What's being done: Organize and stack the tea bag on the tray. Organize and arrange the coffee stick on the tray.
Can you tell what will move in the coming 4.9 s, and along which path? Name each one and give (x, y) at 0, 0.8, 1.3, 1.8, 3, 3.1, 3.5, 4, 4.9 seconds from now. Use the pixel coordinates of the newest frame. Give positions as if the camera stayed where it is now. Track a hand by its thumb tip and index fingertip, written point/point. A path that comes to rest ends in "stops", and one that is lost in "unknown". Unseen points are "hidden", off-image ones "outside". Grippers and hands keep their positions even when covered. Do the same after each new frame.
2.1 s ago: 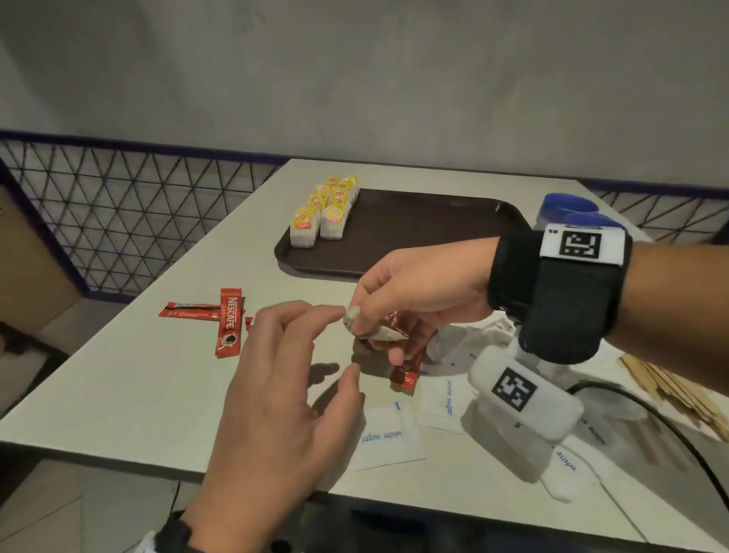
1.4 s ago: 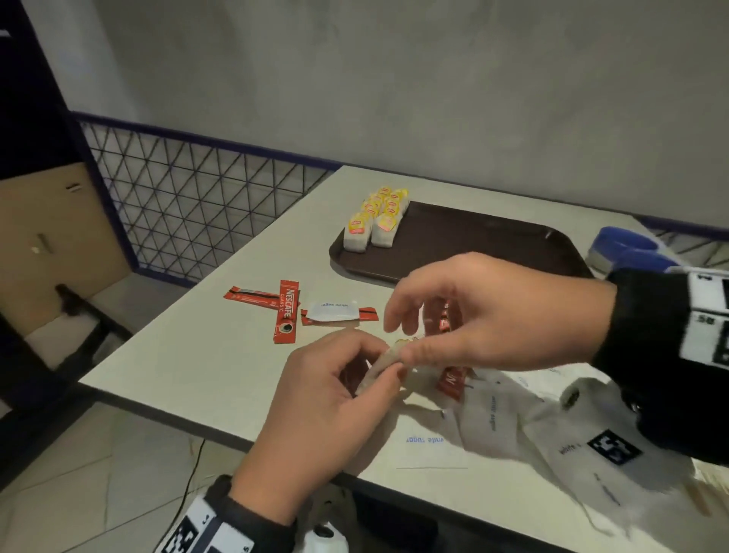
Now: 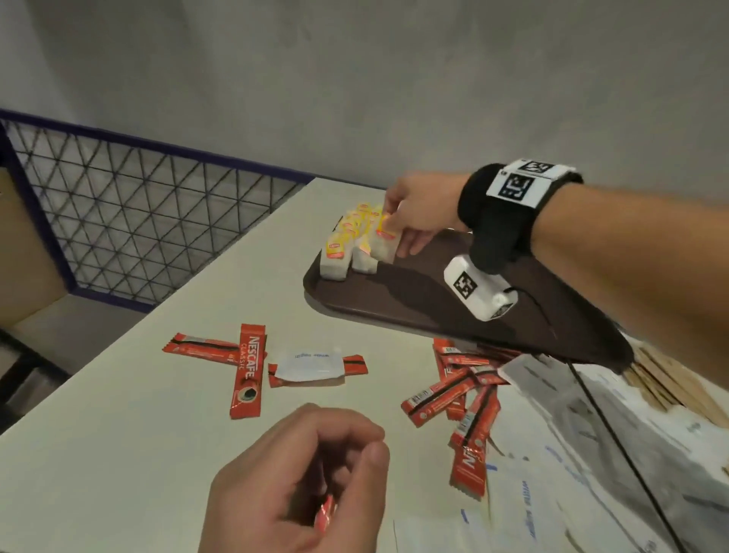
white tea bag with yellow tag: (385, 239) (366, 262) stops
red Nescafe coffee stick: hidden hidden hidden hidden hidden hidden (472, 372) (531, 314) (622, 206)
red Nescafe coffee stick: hidden hidden hidden hidden hidden hidden (319, 530) (324, 487) (616, 224)
pile of white sugar packets: (569, 468) (569, 468) (587, 509) (565, 487) (481, 454) stops
left hand: (391, 483)/(399, 466) (386, 491)/(400, 470) (441, 510)/(438, 491) outside/(460, 505) (370, 450)/(363, 424) (384, 452)/(393, 425) (340, 360)/(336, 360) (328, 485)/(304, 501) (605, 235)/(604, 225)
right hand: (387, 229)/(387, 224) (368, 243)/(377, 240) (542, 460)/(512, 425) (603, 533)/(552, 442) (494, 392)/(484, 373) (490, 397)/(474, 379) (481, 397)/(460, 360) (539, 336)/(519, 319) (651, 244)/(602, 227)

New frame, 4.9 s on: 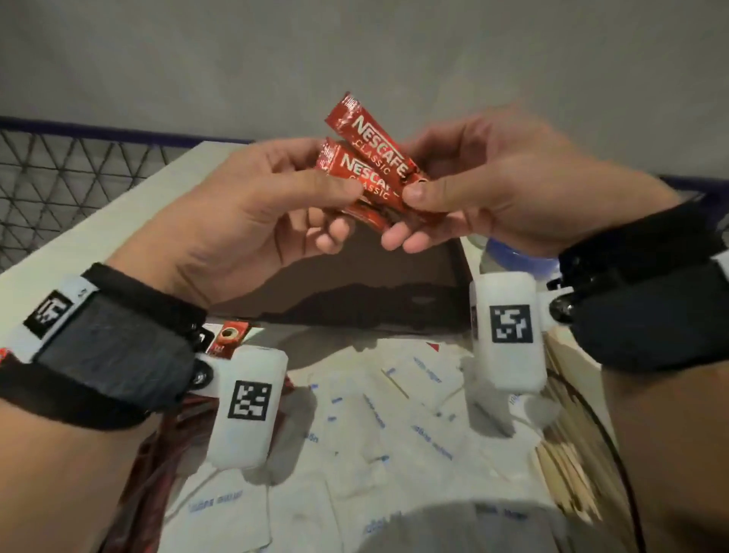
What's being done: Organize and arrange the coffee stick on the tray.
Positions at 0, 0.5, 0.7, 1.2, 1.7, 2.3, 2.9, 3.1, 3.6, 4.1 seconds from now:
red Nescafe coffee stick: (382, 151) (344, 185) (350, 181) (346, 172) (324, 175) (326, 161) (292, 188) (287, 187) (293, 191) (292, 192)
red Nescafe coffee stick: (364, 177) (329, 196) (327, 198) (325, 200) (312, 193) (308, 170) (283, 193) (279, 193) (287, 198) (284, 199)
red Nescafe coffee stick: (364, 213) (298, 203) (290, 198) (277, 194) (257, 185) (275, 185) (59, 174) (60, 177) (45, 175) (34, 171)
left hand: (356, 194)/(372, 178) (347, 216)/(357, 217) (333, 197)/(349, 205) (316, 189)/(323, 198) (302, 180)/(302, 190) (290, 172)/(296, 174) (57, 156)/(68, 148) (66, 160)/(71, 155) (39, 155)/(58, 150) (32, 155)/(46, 152)
right hand: (410, 199)/(381, 180) (364, 219)/(343, 214) (361, 212)/(340, 218) (358, 202)/(345, 206) (342, 181)/(323, 192) (342, 192)/(341, 195) (306, 190)/(310, 190) (301, 191)/(304, 191) (302, 199)/(306, 189) (304, 201)/(305, 197)

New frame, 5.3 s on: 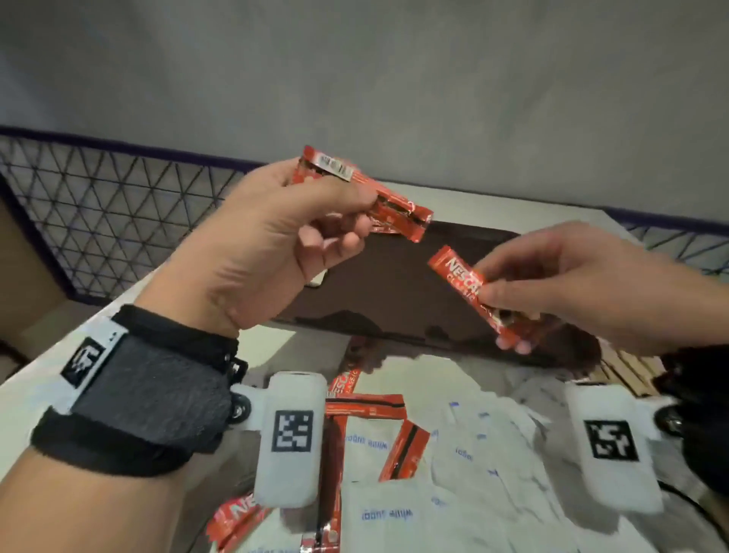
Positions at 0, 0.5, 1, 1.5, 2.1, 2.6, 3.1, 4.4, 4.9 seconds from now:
red Nescafe coffee stick: (364, 194) (426, 305) (446, 288) (481, 290) (470, 281) (458, 280) (462, 272) (458, 271) (464, 267)
red Nescafe coffee stick: (478, 294) (459, 303) (461, 275) (488, 297) (471, 304) (461, 300) (456, 294) (458, 297) (452, 292)
left hand: (378, 201)/(361, 184) (436, 307)/(448, 256) (453, 281)/(446, 272) (451, 267)/(441, 250) (444, 292)/(439, 249) (445, 300)/(454, 253) (437, 294)/(450, 259) (436, 282)/(437, 281) (426, 266)/(428, 274)
right hand: (475, 297)/(467, 299) (495, 320)/(469, 285) (485, 336)/(477, 291) (520, 323)/(506, 287) (514, 307)/(505, 265) (535, 291)/(500, 283) (527, 290)/(494, 288) (526, 297)/(492, 279) (514, 323)/(504, 241)

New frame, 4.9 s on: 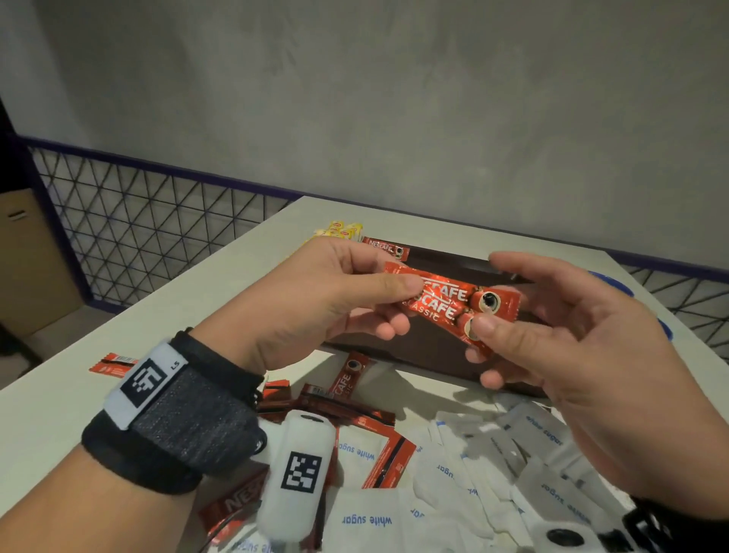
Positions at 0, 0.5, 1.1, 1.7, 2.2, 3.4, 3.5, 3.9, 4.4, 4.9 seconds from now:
red Nescafe coffee stick: (450, 291) (408, 259) (390, 248) (381, 254) stops
red Nescafe coffee stick: (439, 312) (394, 276) (386, 254) (379, 262) stops
bunch of red coffee sticks: hidden hidden hidden hidden hidden (259, 492) (259, 492) (293, 455) (316, 420) (340, 424)
small bunch of red coffee sticks: hidden hidden hidden hidden hidden (338, 398) (340, 404) (347, 383) (370, 408) (384, 422)
left hand: (416, 288)/(418, 295) (383, 243)/(394, 253) (296, 205)/(297, 216) (298, 207)/(300, 219) (301, 208)/(300, 220) (325, 307)/(303, 308) (306, 427)/(275, 405) (288, 487)/(258, 471) (344, 452)/(272, 446) (333, 447)/(296, 457)
right hand: (489, 341)/(486, 270) (415, 298)/(414, 301) (404, 268)/(413, 264) (393, 261)/(400, 257) (397, 260)/(404, 255) (344, 426)/(337, 370) (350, 428)/(349, 383) (369, 402)/(383, 396) (376, 427)/(390, 425) (385, 453)/(391, 432)

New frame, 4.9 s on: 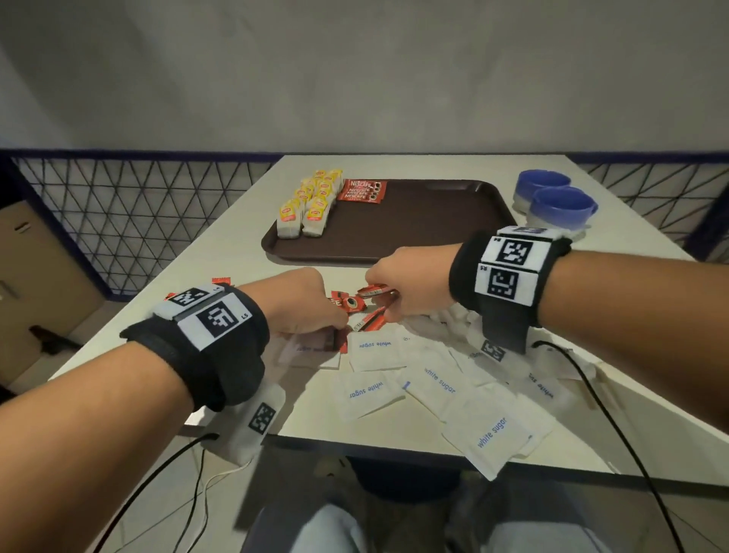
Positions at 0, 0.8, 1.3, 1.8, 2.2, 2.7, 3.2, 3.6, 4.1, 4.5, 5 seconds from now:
bunch of red coffee sticks: (347, 302) (440, 287) (490, 399) (456, 351) (432, 160) (383, 118) (362, 140) (350, 144) (333, 150) (331, 143) (326, 149)
small bunch of red coffee sticks: (378, 296) (503, 230) (498, 246) (482, 252) (478, 253) (465, 242) (416, 124) (417, 152) (391, 154) (383, 152) (374, 158)
pile of white sugar packets: (439, 371) (439, 371) (439, 371) (476, 340) (417, 292) stops
left hand: (346, 318)/(321, 327) (417, 297)/(409, 308) (521, 471)/(451, 408) (469, 394)/(412, 364) (450, 176)/(435, 220) (415, 130)/(404, 151) (398, 136)/(418, 162) (394, 145)/(397, 157) (385, 152)/(384, 163) (380, 144)/(381, 155) (372, 146)/(380, 156)
right hand: (382, 315)/(384, 303) (518, 235)/(512, 237) (501, 274)/(509, 267) (470, 284)/(494, 270) (464, 282)/(491, 275) (457, 272)/(473, 266) (388, 134)/(406, 157) (431, 80)/(381, 161) (390, 154)/(366, 141) (388, 147)/(386, 147) (399, 141)/(418, 139)

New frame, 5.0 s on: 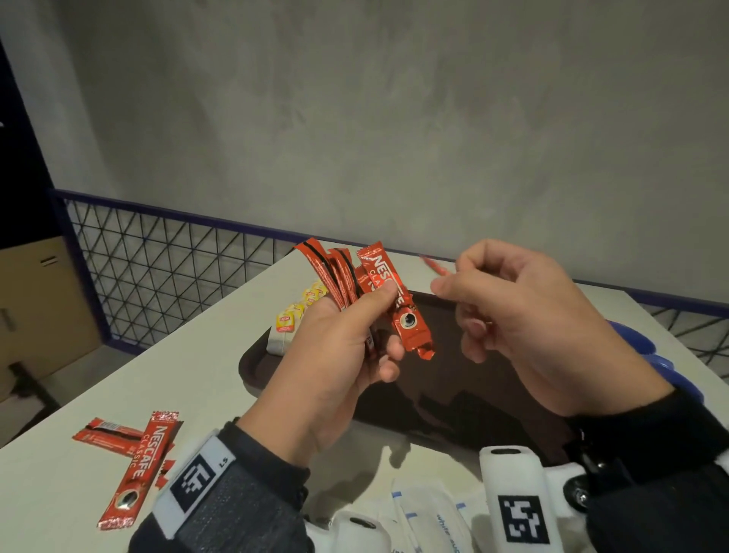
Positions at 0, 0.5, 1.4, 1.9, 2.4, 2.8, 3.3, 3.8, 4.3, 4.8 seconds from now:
bunch of red coffee sticks: (335, 277) (336, 280) (283, 249) (239, 268) (226, 270) (218, 270) (216, 267) (211, 266) stops
small bunch of red coffee sticks: (396, 299) (416, 282) (434, 245) (396, 320) (384, 316) (377, 313) stops
left hand: (397, 286)/(405, 295) (405, 292)/(411, 296) (359, 248)/(366, 252) (291, 262)/(313, 275) (269, 258)/(291, 268) (268, 258)/(287, 268) (268, 256)/(285, 269) (264, 257)/(282, 268) stops
right hand: (434, 288)/(463, 295) (424, 292)/(433, 261) (448, 266)/(448, 252) (394, 330)/(394, 318) (389, 319)/(391, 308) (381, 317)/(391, 303) (386, 316)/(387, 310) (382, 315)/(395, 309) (380, 320)/(387, 308) (378, 323)/(380, 306)

